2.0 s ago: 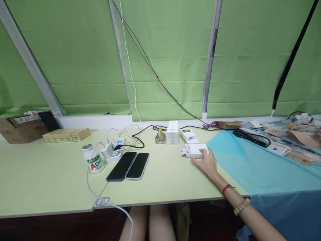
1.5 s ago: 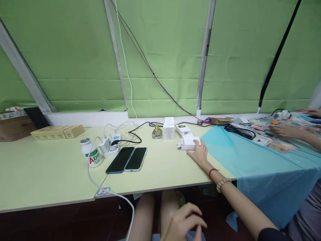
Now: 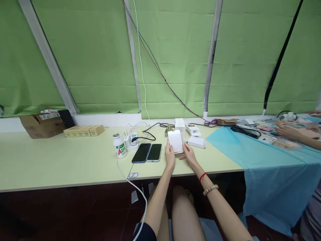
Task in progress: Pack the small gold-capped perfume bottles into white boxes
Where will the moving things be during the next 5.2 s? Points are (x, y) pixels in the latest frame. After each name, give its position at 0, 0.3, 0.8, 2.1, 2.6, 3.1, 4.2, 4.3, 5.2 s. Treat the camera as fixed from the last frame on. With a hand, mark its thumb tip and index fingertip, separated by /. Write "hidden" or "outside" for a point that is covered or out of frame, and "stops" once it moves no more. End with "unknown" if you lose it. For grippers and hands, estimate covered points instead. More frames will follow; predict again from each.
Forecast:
white folded cardboard insert: (176, 141) (174, 140) (177, 142) (183, 145) (187, 147) stops
left hand: (172, 144)/(169, 140) (181, 147)/(165, 139) (175, 146)/(169, 140) (179, 145)/(181, 146) (180, 145)/(179, 142) (179, 146)/(179, 143) (177, 146)/(178, 144) (174, 145)/(177, 144) (183, 146)/(183, 144)
right hand: (182, 145)/(181, 140) (181, 146)/(180, 140) (180, 146)/(178, 143) (181, 146)/(186, 140) (181, 146)/(190, 142) (181, 146)/(185, 142) stops

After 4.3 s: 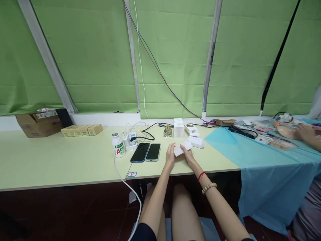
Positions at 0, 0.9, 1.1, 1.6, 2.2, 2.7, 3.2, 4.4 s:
left hand: (173, 145)/(176, 144) (181, 146)/(182, 144) (182, 146)/(182, 144) (182, 147)/(182, 144) (182, 146)/(182, 145) (182, 147)/(182, 145) (175, 146)/(180, 146) (174, 146)/(179, 147)

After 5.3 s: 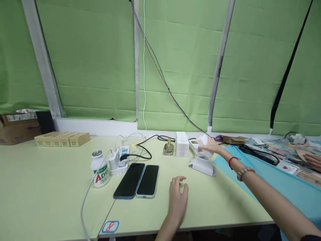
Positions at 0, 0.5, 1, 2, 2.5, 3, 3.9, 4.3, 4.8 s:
white folded cardboard insert: (203, 140) (202, 141) (202, 142) (210, 180) (202, 187) (190, 180) (188, 161) (190, 159) (190, 156)
white printed perfume box: (200, 151) (199, 150) (199, 149) (178, 168) (177, 173) (177, 174) (184, 179) (178, 174) (177, 172)
left hand: (186, 186)/(186, 181) (185, 185)/(187, 181) (185, 185)/(187, 181) (180, 178)/(174, 167) (181, 182)/(181, 171) (183, 182)/(170, 167) (183, 180)/(179, 168) (183, 179)/(179, 173) (181, 178)/(172, 172)

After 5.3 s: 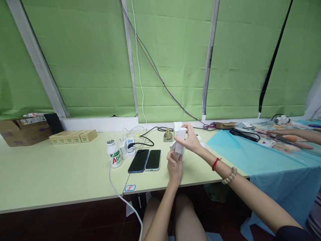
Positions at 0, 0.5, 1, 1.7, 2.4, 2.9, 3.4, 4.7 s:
white printed perfume box: (177, 154) (177, 154) (176, 154) (177, 157) (180, 159) (180, 158) (157, 130) (162, 140)
left hand: (180, 156)/(173, 153) (180, 156)/(172, 152) (178, 155)/(170, 151) (170, 155)/(168, 148) (176, 154)/(175, 151) (169, 156)/(167, 154) (150, 129)/(145, 132) (158, 136)/(157, 137)
right hand: (176, 138)/(182, 128) (173, 141)/(179, 133) (172, 146)/(176, 139) (179, 152)/(176, 147) (183, 153)/(182, 150) unknown

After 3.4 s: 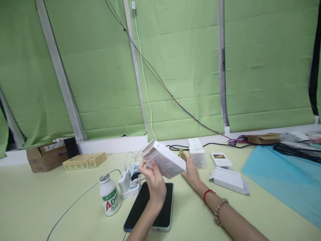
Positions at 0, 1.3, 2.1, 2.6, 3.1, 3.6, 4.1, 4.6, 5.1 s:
white printed perfume box: (165, 159) (175, 168) (174, 164) (161, 166) (175, 165) (191, 180) (194, 181) (193, 178) (188, 175)
gold-capped perfume bottle: hidden (186, 167) (188, 171) (187, 171) (198, 154) (184, 164) (185, 163) (184, 166) (183, 165)
left hand: (153, 160)/(149, 163) (170, 162)/(168, 164) (162, 160)/(163, 163) (165, 161)/(170, 160) (167, 160)/(168, 162) (182, 172)/(185, 172) (186, 174)/(186, 174) (187, 174)/(189, 165) (181, 172)/(185, 164)

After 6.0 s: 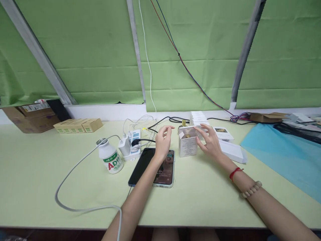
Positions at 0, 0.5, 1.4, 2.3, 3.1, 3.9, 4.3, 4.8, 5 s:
left hand: (170, 128)/(175, 129) (183, 137)/(187, 133) (183, 138)/(185, 134) (179, 134)/(180, 136) (182, 136)/(184, 136) (182, 138)/(182, 137) (185, 140)/(184, 135) (186, 142)/(188, 138) (187, 143)/(189, 139)
right hand: (197, 137)/(195, 128) (196, 137)/(193, 134) (194, 139)/(192, 130) (194, 139)/(190, 133) (194, 138)/(189, 135) (194, 139)/(193, 136) (197, 136)/(201, 128) (200, 134)/(194, 130) (203, 133)/(195, 130)

